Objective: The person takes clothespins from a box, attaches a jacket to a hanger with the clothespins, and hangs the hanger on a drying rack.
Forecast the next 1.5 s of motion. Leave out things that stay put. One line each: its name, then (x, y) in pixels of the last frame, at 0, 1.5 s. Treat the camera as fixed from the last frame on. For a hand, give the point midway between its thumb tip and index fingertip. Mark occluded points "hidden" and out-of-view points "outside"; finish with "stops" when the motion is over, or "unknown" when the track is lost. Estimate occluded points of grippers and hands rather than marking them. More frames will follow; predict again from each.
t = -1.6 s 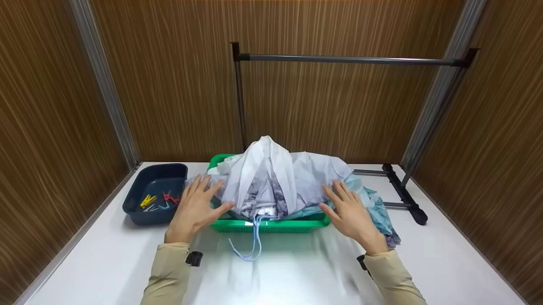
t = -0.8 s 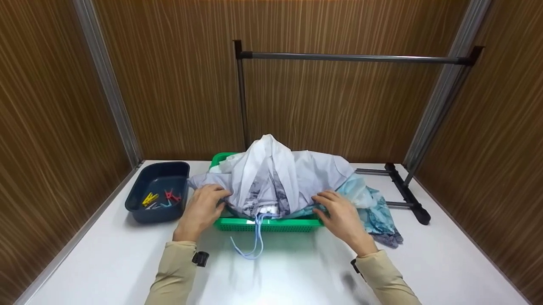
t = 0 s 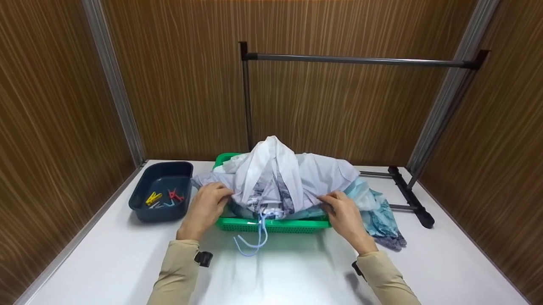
lavender and white jacket on a blue hanger: (275, 181) (280, 161)
left hand: (237, 194) (226, 154)
right hand: (325, 199) (344, 153)

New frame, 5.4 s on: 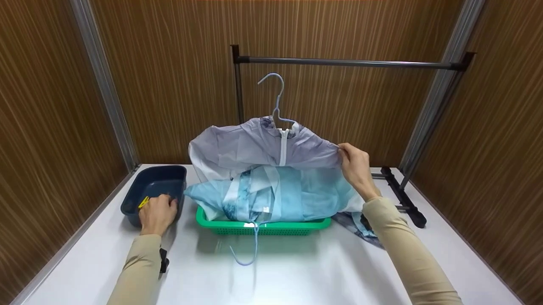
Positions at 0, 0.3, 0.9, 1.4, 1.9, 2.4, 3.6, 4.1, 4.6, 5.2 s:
gray clothespin: hidden hidden hidden hidden hidden hidden (147, 181) (167, 160) (196, 149) (240, 136)
left hand: (179, 201) (176, 202) (167, 208) (163, 206) (160, 201) (165, 192) (162, 185) (173, 159) (196, 142) (241, 130)

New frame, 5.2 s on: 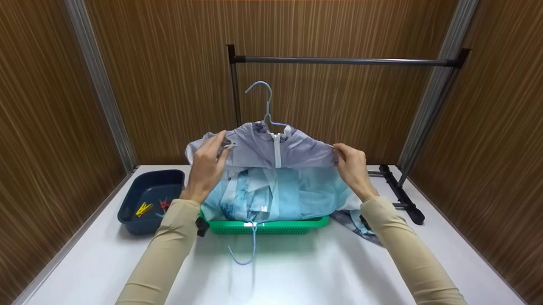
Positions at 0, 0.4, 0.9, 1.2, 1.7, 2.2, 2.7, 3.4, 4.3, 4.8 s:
gray clothespin: (228, 146) (251, 136) (267, 134) (275, 131) hidden hidden hidden (303, 128) (310, 127) (309, 127)
left hand: (233, 137) (252, 132) (267, 129) (277, 126) (295, 136) (297, 135) (300, 128) (294, 132) (265, 156) (236, 168)

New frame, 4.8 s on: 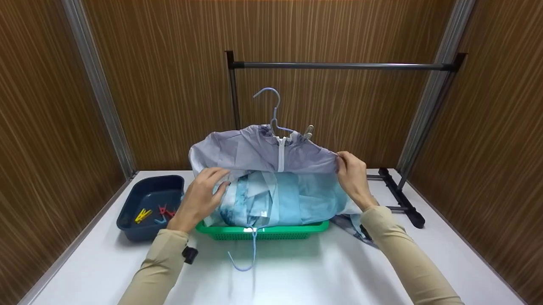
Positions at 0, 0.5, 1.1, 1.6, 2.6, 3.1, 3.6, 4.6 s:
left hand: (234, 176) (214, 186) (194, 192) (170, 197) (152, 210) (158, 210) (157, 211) (158, 197)

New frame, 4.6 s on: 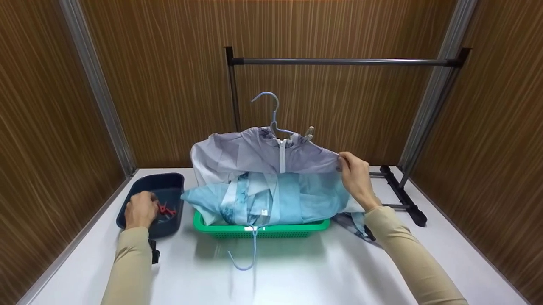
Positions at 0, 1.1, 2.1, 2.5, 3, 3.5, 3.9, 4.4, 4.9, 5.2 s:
yellow clothespin: hidden (167, 168) (198, 152) (206, 144) (217, 132) (227, 125) (237, 127) stops
left hand: (161, 199) (170, 166) (199, 149) (206, 139) (218, 130) (229, 123) (239, 122) (243, 127) (235, 125) (228, 136)

